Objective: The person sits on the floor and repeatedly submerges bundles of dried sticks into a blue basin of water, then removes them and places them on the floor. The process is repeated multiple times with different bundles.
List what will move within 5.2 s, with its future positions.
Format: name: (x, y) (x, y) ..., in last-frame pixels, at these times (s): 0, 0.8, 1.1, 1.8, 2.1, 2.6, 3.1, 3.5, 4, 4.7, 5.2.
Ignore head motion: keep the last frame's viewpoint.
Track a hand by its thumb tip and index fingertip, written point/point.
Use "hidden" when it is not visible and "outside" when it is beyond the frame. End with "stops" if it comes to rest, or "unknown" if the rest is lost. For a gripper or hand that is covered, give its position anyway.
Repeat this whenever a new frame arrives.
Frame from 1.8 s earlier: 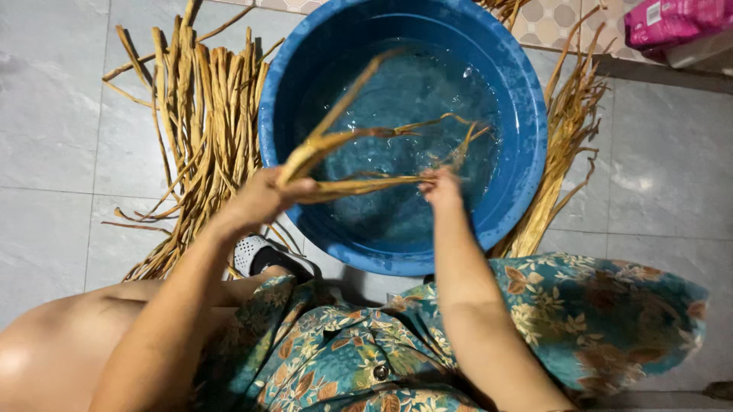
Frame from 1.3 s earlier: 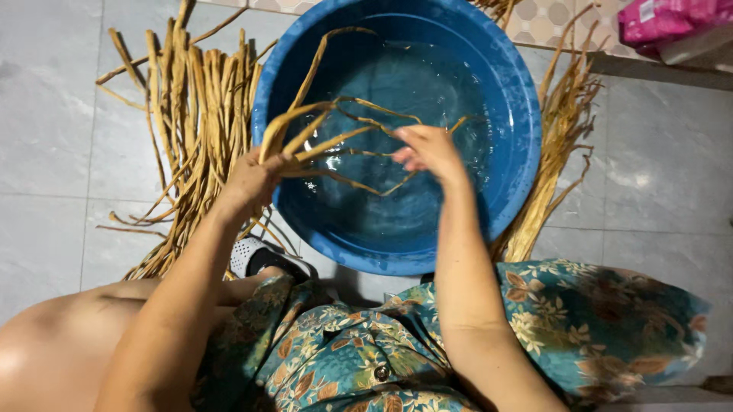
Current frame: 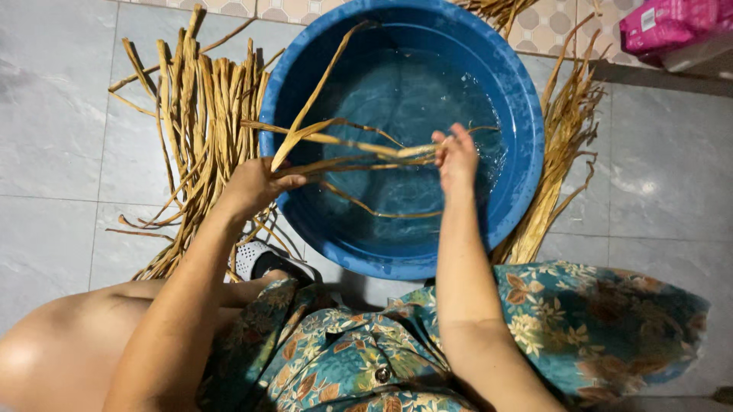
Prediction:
bundle of dried stalks: (344, 149) (386, 127) (417, 140) (401, 133) (387, 144) (385, 161) (362, 181) (349, 154) (339, 170) (386, 187) (341, 146)
left hand: (302, 184)/(285, 181) (350, 142)/(347, 129) (360, 142)/(365, 128) (357, 172)/(359, 159) (332, 193)/(330, 187) (322, 197)/(331, 176) (278, 191)/(288, 181) (296, 173)/(307, 152) (238, 178)/(258, 157) (340, 232)/(325, 227) (274, 159)/(277, 163)
right hand: (449, 136)/(453, 125) (427, 141)/(422, 138) (371, 189)/(366, 186) (387, 142)/(386, 159) (350, 149)/(350, 173) (361, 146)/(360, 163) (449, 164)/(450, 168) (391, 129)/(375, 140) (454, 158)/(452, 174) (353, 171)/(350, 169) (394, 142)/(380, 157)

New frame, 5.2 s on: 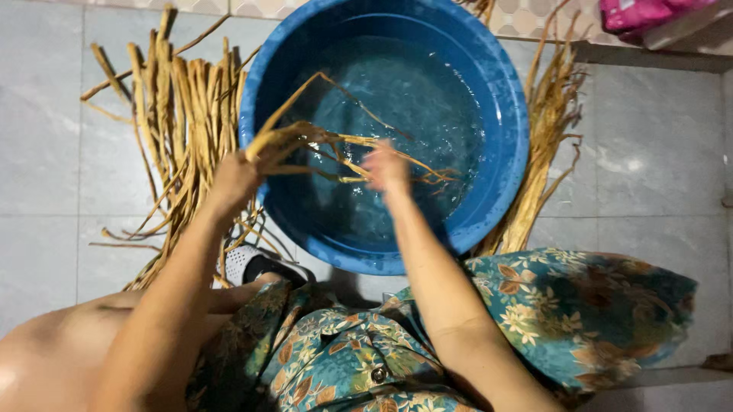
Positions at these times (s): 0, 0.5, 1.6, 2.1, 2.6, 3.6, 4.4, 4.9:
bundle of dried stalks: (326, 143) (383, 175) (382, 182) (367, 144) (348, 145) (341, 153) (337, 154) (354, 168)
left hand: (258, 161)/(262, 164) (348, 233)/(338, 243) (322, 161)/(308, 137) (348, 160)/(333, 138) (354, 163)/(354, 169) (345, 161)/(346, 175) (337, 161)/(333, 174) (356, 182)/(358, 181)
right hand: (380, 136)/(366, 152) (367, 163)/(368, 162) (366, 186)/(363, 189) (358, 136)/(355, 143) (333, 142)/(331, 130) (375, 123)/(358, 122) (349, 131)/(341, 122) (418, 107)/(408, 110)

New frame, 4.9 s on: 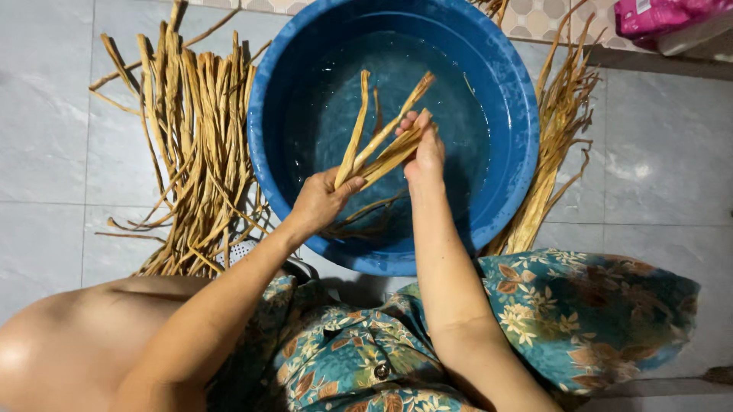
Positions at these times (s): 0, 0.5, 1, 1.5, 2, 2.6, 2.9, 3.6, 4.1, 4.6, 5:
bundle of dried stalks: (361, 166) (362, 167) (350, 157) (348, 163) (341, 159) (360, 173) (371, 178) (346, 178) (318, 157) (349, 180) (363, 182)
left hand: (362, 181)/(364, 179) (357, 179)/(360, 184) (347, 167)/(348, 169) (339, 172)/(343, 177) (336, 167)/(344, 170) (351, 186)/(352, 183) (363, 195)/(357, 195) (347, 189)/(340, 188) (323, 157)/(324, 158) (356, 195)/(348, 187) (362, 195)/(361, 192)
right hand: (427, 107)/(416, 110) (424, 114)/(412, 116) (370, 117)/(360, 120) (423, 114)/(405, 112) (391, 117)/(381, 105) (405, 114)/(392, 116) (448, 113)/(429, 122) (337, 144)/(336, 130) (441, 113)/(426, 121) (345, 151)/(345, 141) (408, 122)/(386, 119)

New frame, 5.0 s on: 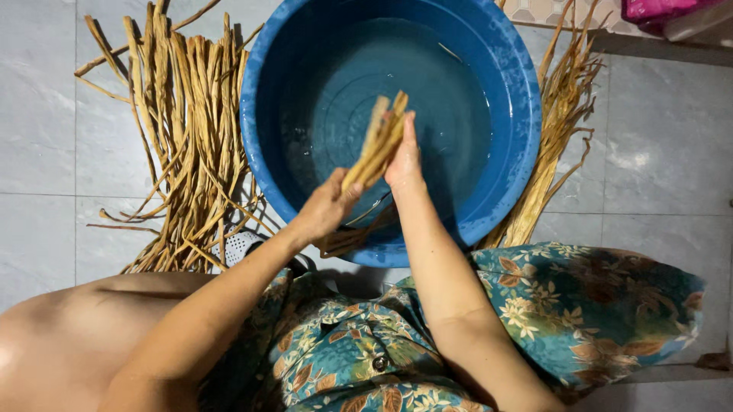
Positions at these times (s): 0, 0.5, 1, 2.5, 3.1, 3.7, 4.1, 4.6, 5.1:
bundle of dried stalks: (361, 172) (343, 174) (353, 120) (331, 164) (333, 154) (369, 70) (380, 100) (328, 121) (438, 42)
left hand: (360, 185)/(358, 182) (353, 190)/(347, 172) (339, 141)/(328, 103) (329, 132)/(352, 113) (355, 158)/(339, 151) (313, 127)/(301, 79) (348, 161)/(344, 150) (333, 110)/(343, 119) (325, 82)/(340, 100)
right hand: (407, 110)/(384, 107) (348, 139)/(334, 145) (333, 126)/(341, 112) (349, 119)/(351, 93) (353, 120)/(357, 96) (410, 118)/(420, 103) (389, 186)/(391, 179) (328, 186)/(337, 190) (669, 15)/(656, 15)

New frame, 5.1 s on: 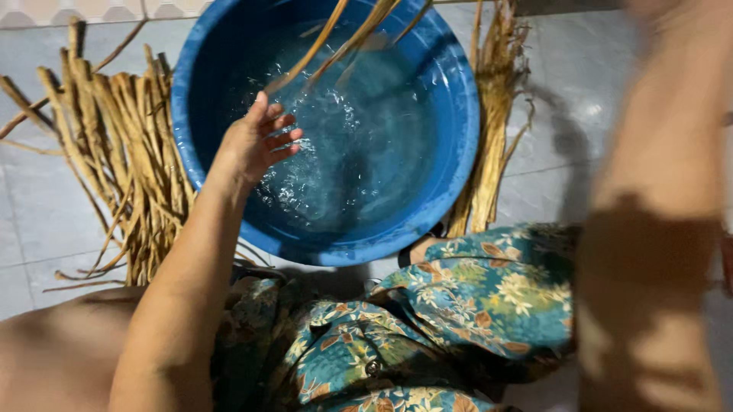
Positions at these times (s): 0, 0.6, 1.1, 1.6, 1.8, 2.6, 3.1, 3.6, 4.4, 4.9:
bundle of dried stalks: hidden hidden hidden (110, 182) (113, 181) (40, 149) outside (203, 130) (384, 67) (341, 86)
left hand: (261, 94)/(282, 109) (248, 119)/(256, 121) (81, 117)/(87, 117) (116, 192)/(91, 200) (129, 188)/(98, 200) (49, 163)/(52, 164) outside (181, 170)/(171, 143) (74, 186)/(10, 167) (301, 176)/(289, 140)
right hand: outside (493, 186)/(490, 188) (528, 165)/(525, 160) (493, 132)/(476, 103) (488, 131)/(483, 104) (472, 122)/(465, 95) (404, 143)/(376, 109) (220, 150)/(158, 95) (388, 18)/(378, 30) (334, 109)/(335, 103)

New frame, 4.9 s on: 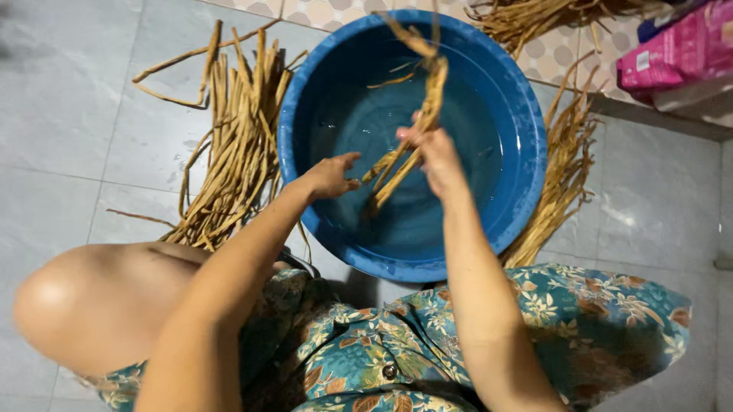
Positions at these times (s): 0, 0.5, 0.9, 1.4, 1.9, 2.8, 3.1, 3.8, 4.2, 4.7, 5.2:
bundle of dried stalks: (424, 120) (408, 141) (407, 152) (405, 156) (412, 151) (388, 169) (371, 138) (338, 134) (380, 171) (354, 168) (358, 176)
left hand: (359, 186)/(359, 152) (368, 163)/(360, 150) (363, 193)/(357, 191) (377, 225)/(368, 226) (381, 231)/(375, 230) (341, 189)/(332, 195) (336, 164)/(338, 173) (313, 145)/(306, 167) (365, 236)/(357, 242) (296, 164)/(284, 184) (357, 235)/(346, 245)
right hand: (412, 137)/(413, 133) (377, 191)/(379, 191) (393, 204)/(394, 202) (380, 213)/(380, 213) (363, 239)/(369, 237) (457, 179)/(455, 180) (392, 157)/(392, 147) (438, 157)/(436, 160) (369, 171)/(365, 174) (475, 174)/(471, 181) (345, 181)/(343, 179)

